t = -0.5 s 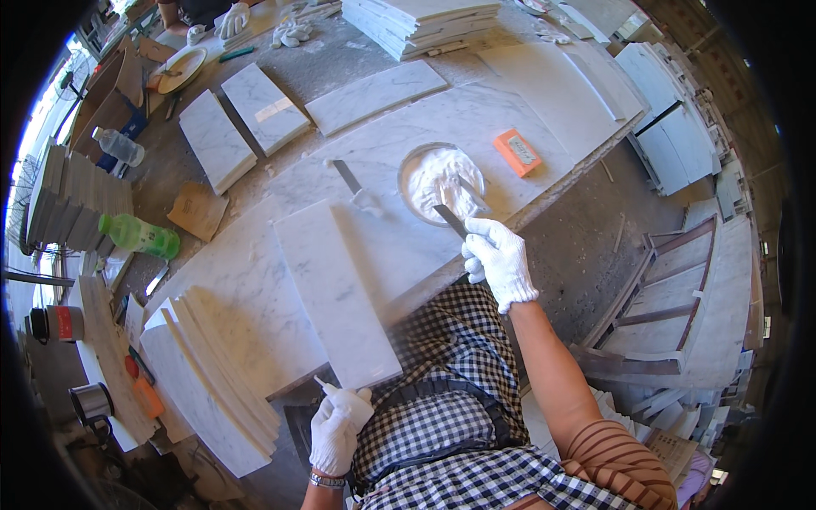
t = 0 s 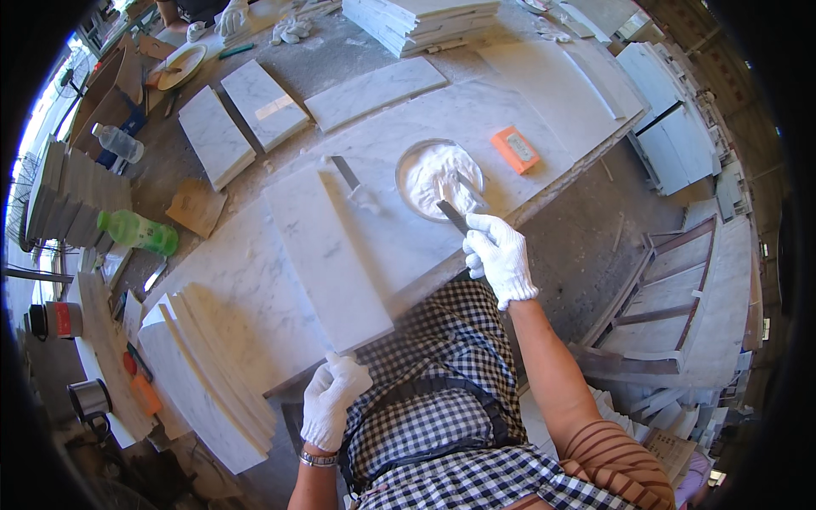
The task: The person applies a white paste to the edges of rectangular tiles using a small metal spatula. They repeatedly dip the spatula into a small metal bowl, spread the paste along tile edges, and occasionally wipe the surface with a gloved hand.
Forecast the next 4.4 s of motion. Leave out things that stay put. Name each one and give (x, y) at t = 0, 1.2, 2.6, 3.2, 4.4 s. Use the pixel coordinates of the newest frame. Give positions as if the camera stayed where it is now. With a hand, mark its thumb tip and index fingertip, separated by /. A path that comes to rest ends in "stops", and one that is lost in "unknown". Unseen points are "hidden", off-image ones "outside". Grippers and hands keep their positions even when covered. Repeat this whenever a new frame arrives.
small metal spatula: (456, 219) (399, 312) (382, 334) (383, 333) (395, 324)
small white squeeze bottle: (335, 361) (317, 354) (342, 348) (345, 345) (351, 343)
left hand: (343, 371)/(347, 360) (329, 363)/(324, 353) (349, 359)/(339, 355) stops
right hand: (468, 235)/(467, 222) (424, 326)/(415, 310) (405, 357)/(393, 337) (405, 354)/(394, 336) (414, 352)/(407, 329)

